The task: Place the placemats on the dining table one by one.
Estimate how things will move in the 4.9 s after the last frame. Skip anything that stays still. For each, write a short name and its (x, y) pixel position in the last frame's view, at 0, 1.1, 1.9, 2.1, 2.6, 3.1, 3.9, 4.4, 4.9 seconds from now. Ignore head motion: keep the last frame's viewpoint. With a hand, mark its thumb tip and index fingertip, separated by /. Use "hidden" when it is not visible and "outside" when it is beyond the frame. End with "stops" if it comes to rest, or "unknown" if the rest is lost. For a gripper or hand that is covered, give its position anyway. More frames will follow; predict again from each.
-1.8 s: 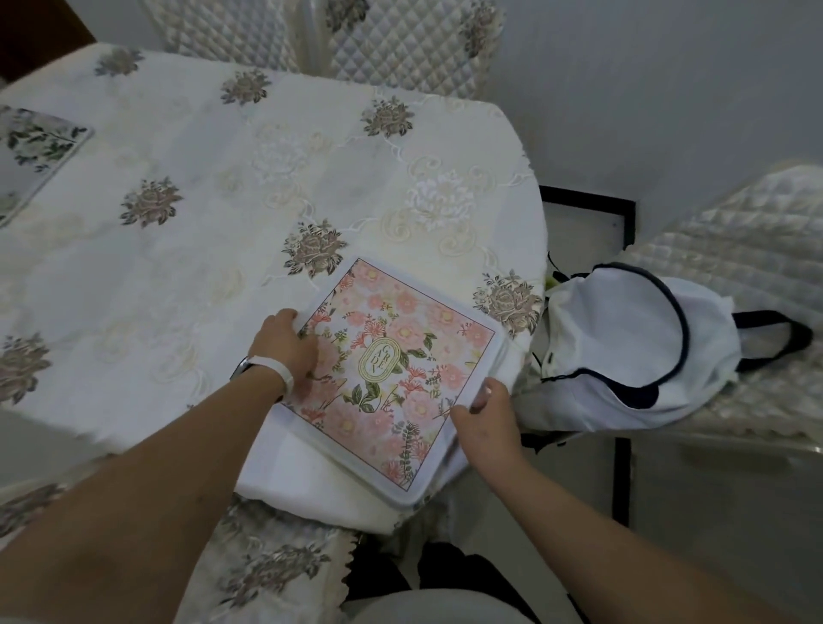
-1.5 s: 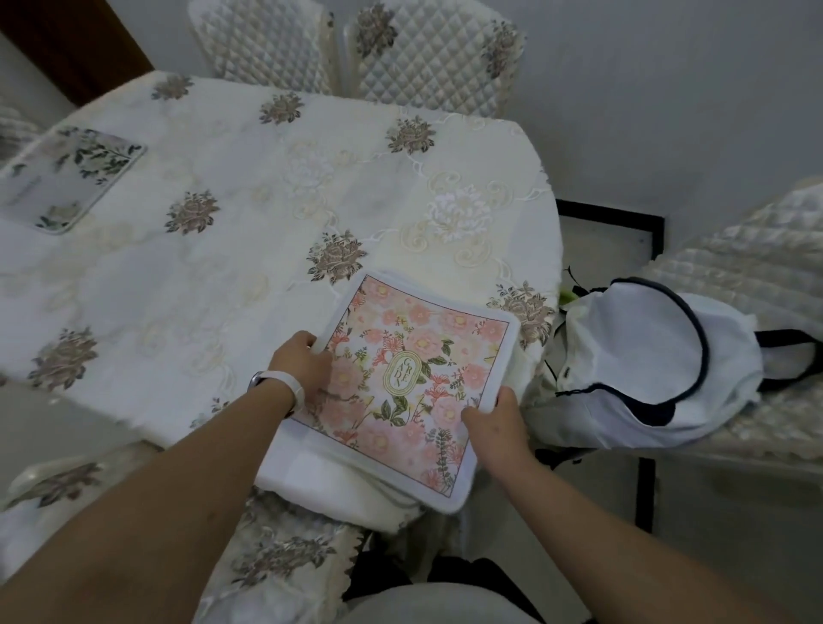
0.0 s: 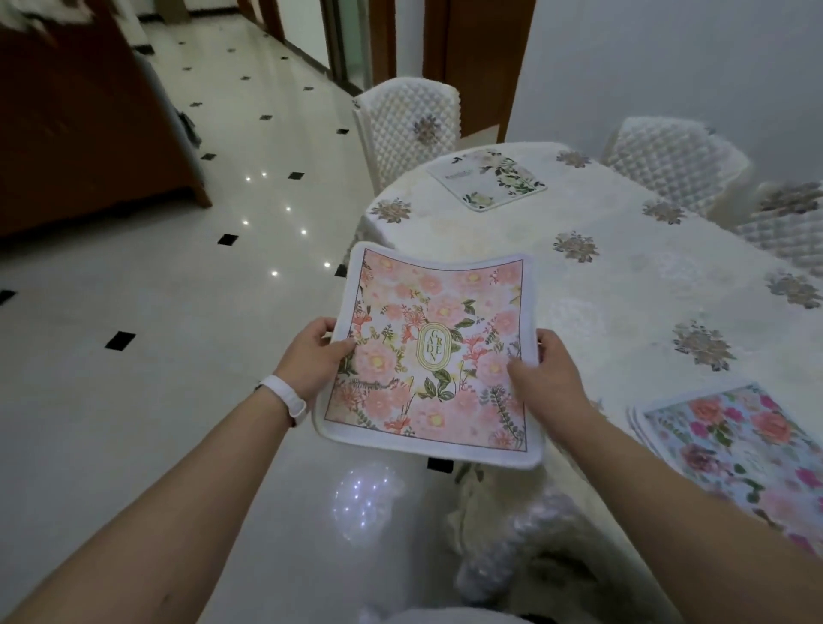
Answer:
pink floral placemat: (433, 349) (257, 246) (229, 170) (207, 142) (225, 122) (270, 80) (317, 49) (362, 50) (424, 43)
left hand: (351, 336)/(351, 331) (196, 263)/(192, 258) (183, 182)/(180, 175) (162, 154)/(160, 149) (185, 127)/(184, 123) (236, 83)/(235, 77) (296, 53)/(297, 50) (344, 49)/(346, 45) (408, 36)/(410, 36)
right hand: (510, 357)/(518, 337) (309, 235)/(305, 222) (276, 164)/(271, 155) (251, 135)/(249, 126) (262, 120)/(264, 114) (302, 79)/(305, 76) (337, 46)/(339, 41) (379, 53)/(382, 50) (439, 48)/(444, 45)

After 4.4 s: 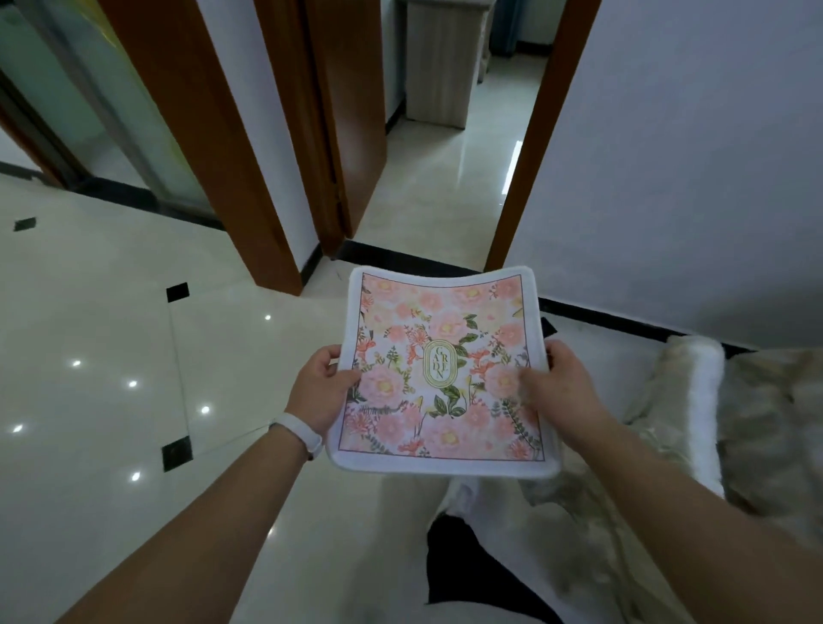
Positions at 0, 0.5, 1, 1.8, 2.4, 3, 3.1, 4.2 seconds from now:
pink floral placemat: (440, 365) (526, 239) (607, 197) (733, 178) outside outside outside outside
left hand: (357, 371)/(355, 356) (461, 227)/(459, 222) (551, 177)/(556, 173) (693, 150)/(698, 150) outside outside outside outside
right hand: (522, 367)/(523, 351) (591, 249)/(596, 236) (662, 220)/(670, 209) (777, 208)/(792, 206) outside outside outside outside

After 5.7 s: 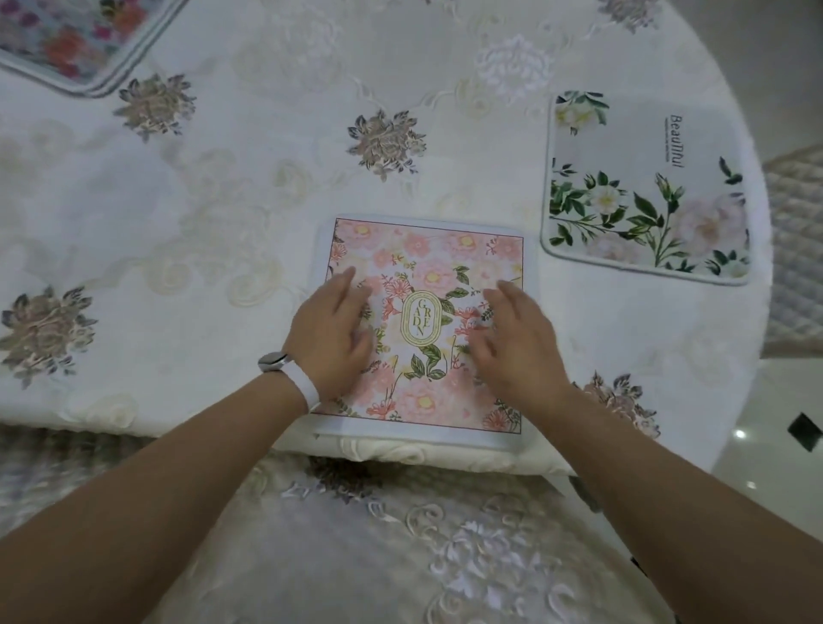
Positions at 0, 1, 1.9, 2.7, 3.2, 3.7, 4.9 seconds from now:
left hand: (366, 331)/(364, 290) (390, 237)/(370, 195) (410, 379)/(409, 331) (422, 292)/(416, 249) (373, 270)/(353, 227) (327, 360)/(311, 311) outside
right hand: (477, 331)/(488, 293) (453, 244)/(466, 210) (416, 389)/(421, 346) (428, 300)/(437, 259) (467, 270)/(497, 233) (488, 385)/(519, 339) outside

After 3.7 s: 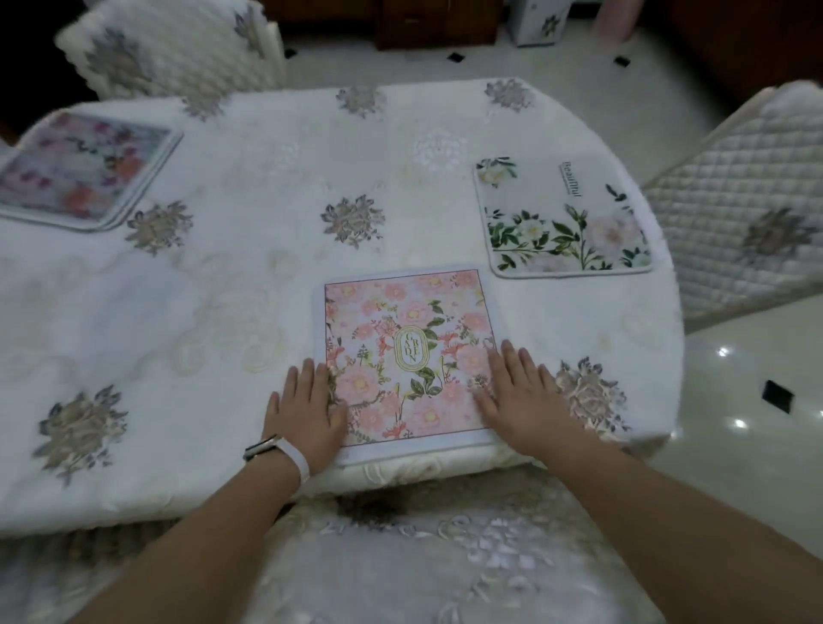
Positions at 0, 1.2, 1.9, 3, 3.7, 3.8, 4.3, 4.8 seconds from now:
left hand: (339, 400)/(318, 362) (759, 357)/(721, 323) outside outside outside outside outside outside
right hand: (478, 388)/(494, 347) outside outside outside outside outside outside outside

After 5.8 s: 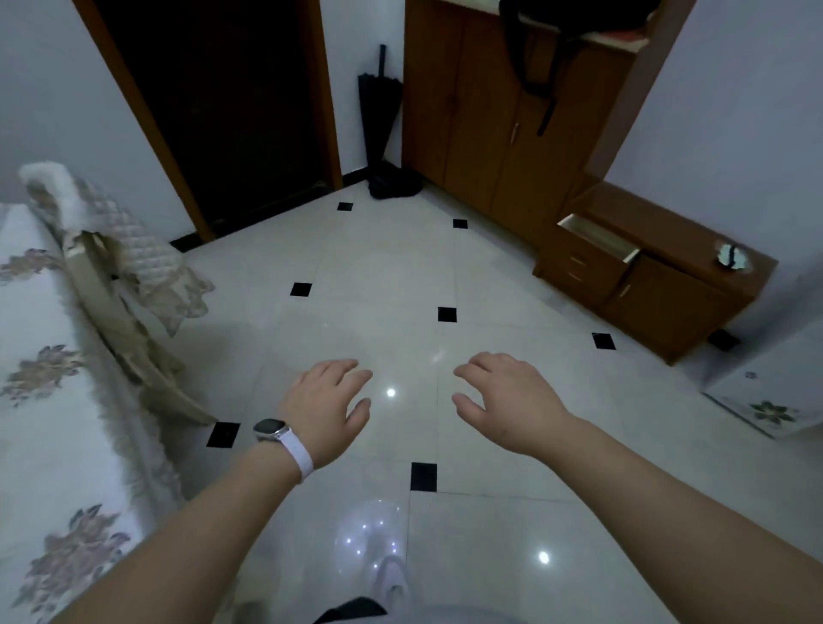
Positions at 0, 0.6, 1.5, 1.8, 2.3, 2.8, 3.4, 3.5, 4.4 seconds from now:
left hand: (363, 401)/(361, 385) (305, 276)/(300, 269) (245, 176)/(238, 180) (195, 150)/(190, 147) (128, 128)/(121, 128) (86, 102)/(75, 101) outside outside outside
right hand: (456, 392)/(455, 367) (372, 257)/(371, 250) (281, 149)/(279, 150) (229, 121)/(230, 123) (164, 109)/(163, 113) (114, 83)/(114, 93) (15, 100)/(19, 114) outside outside

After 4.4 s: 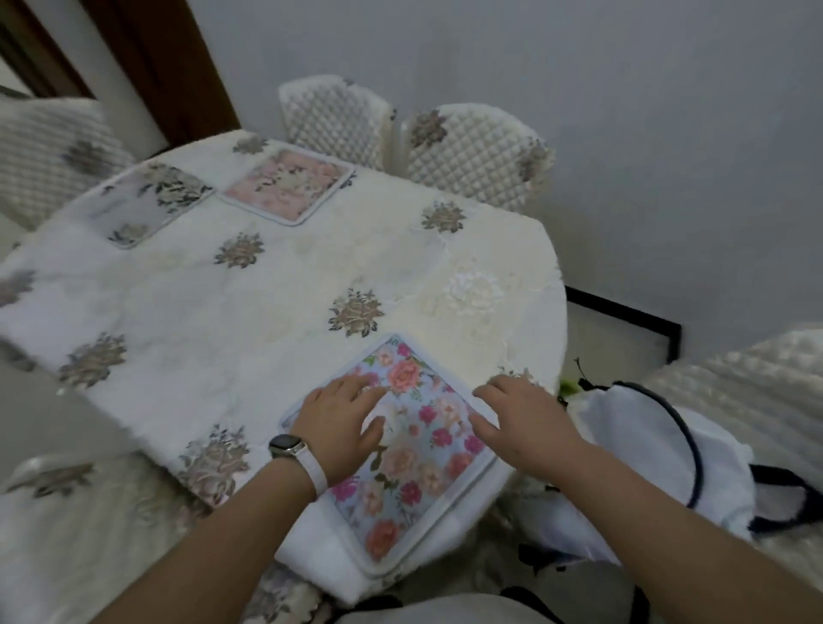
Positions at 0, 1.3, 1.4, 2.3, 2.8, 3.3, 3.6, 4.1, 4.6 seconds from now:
blue placemat with pink and orange roses: (393, 437) (385, 430) (385, 432) (344, 427) outside outside outside outside outside
left hand: (381, 416)/(382, 387) (331, 481)/(314, 481) (331, 481)/(316, 482) (271, 469)/(261, 469) outside outside outside outside outside
right hand: (472, 410)/(472, 391) (447, 394)/(450, 386) (448, 395)/(447, 385) (413, 384)/(409, 371) (178, 533)/(167, 516) outside outside outside outside

